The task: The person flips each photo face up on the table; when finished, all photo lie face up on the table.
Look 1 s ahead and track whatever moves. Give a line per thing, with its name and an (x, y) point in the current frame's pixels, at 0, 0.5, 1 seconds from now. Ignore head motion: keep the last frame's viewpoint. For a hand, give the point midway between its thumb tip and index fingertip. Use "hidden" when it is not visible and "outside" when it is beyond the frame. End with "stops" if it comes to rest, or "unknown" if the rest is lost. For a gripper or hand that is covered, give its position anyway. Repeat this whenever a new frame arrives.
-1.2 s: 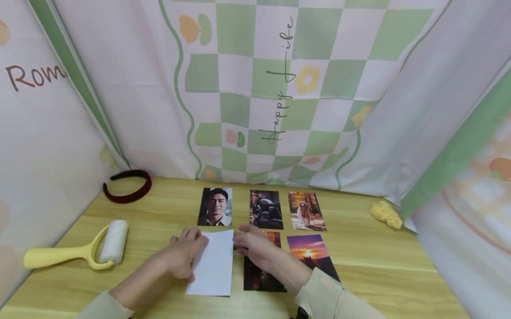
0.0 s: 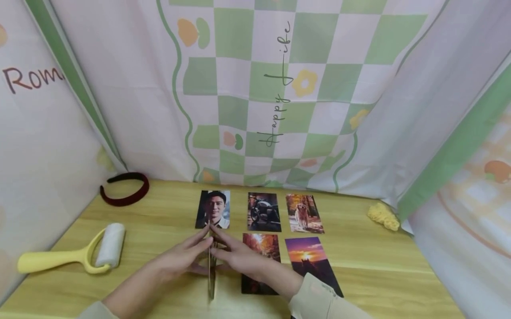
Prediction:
photo of a man in a cafe: (212, 264) (200, 262) (198, 264)
left hand: (223, 231) (208, 235) (198, 241)
right hand: (221, 236) (212, 268) (213, 280)

